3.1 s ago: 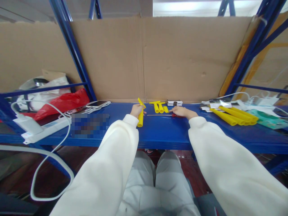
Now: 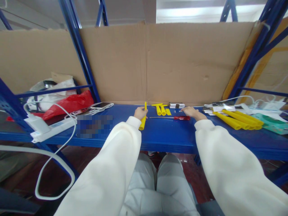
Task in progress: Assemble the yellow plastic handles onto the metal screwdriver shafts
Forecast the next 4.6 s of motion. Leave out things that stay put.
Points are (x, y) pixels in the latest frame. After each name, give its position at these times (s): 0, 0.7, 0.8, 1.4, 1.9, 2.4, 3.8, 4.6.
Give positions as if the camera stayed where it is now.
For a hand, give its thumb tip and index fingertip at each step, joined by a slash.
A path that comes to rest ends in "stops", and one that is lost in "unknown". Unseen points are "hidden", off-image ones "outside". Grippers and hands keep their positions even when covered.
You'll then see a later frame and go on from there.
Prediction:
red-handled screwdriver: (173, 118) (173, 119) (173, 119) (169, 111) stops
right hand: (182, 110)/(179, 112) (176, 121)/(177, 120) (175, 121)/(177, 119) (174, 114)/(174, 113) stops

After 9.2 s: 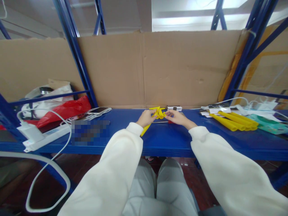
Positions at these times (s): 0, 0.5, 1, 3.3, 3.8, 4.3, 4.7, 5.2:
yellow T-shaped scraper handle: (149, 122) (154, 123) (152, 121) (144, 106) (144, 112) stops
left hand: (156, 116)/(158, 112) (161, 117)/(164, 113) (157, 114)/(159, 109) (146, 106)/(150, 100) (146, 112)/(151, 106) stops
right hand: (165, 117)/(164, 115) (163, 112)/(164, 113) (175, 111)/(174, 113) unknown

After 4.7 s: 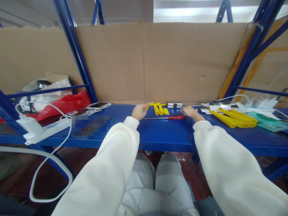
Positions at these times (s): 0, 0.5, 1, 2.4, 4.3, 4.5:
left hand: (146, 109)/(151, 103) (146, 109)/(151, 104) (147, 110)/(151, 104) (143, 110)/(146, 105) (153, 111)/(158, 110) (154, 112)/(158, 110)
right hand: (183, 108)/(180, 114) (180, 111)/(178, 114) (181, 110)/(179, 112) (176, 110)/(175, 112) unknown

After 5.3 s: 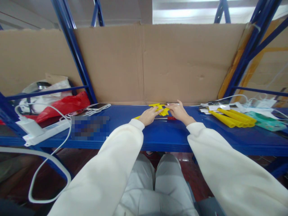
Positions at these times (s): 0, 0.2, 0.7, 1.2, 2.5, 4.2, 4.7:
yellow T-shaped scraper handle: (149, 115) (148, 111) (149, 110) (152, 111) (156, 99) (151, 108) (151, 108)
small yellow clamp plate: (165, 111) (175, 105) (166, 112) hidden (170, 111) stops
left hand: (153, 114)/(162, 110) (150, 111)/(156, 106) (150, 111)/(156, 108) (152, 112)/(158, 103) (152, 108)/(151, 100) (152, 110)/(156, 109) (152, 110)/(156, 109)
right hand: (169, 108)/(164, 107) (170, 106)/(171, 101) (165, 109)/(166, 107) (161, 107)/(160, 108) (180, 96)/(179, 96) unknown

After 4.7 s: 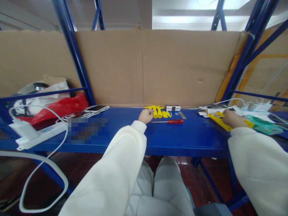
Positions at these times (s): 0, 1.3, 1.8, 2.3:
yellow scraper with black-and-white card: (231, 119) (162, 105) (160, 111) (157, 111)
left hand: (151, 113)/(155, 112) (158, 105)/(160, 104) (154, 105)/(157, 104) (150, 104)/(151, 104)
right hand: (224, 117)/(220, 115) (161, 108)/(161, 101) (161, 107)/(161, 106) (160, 106)/(165, 109)

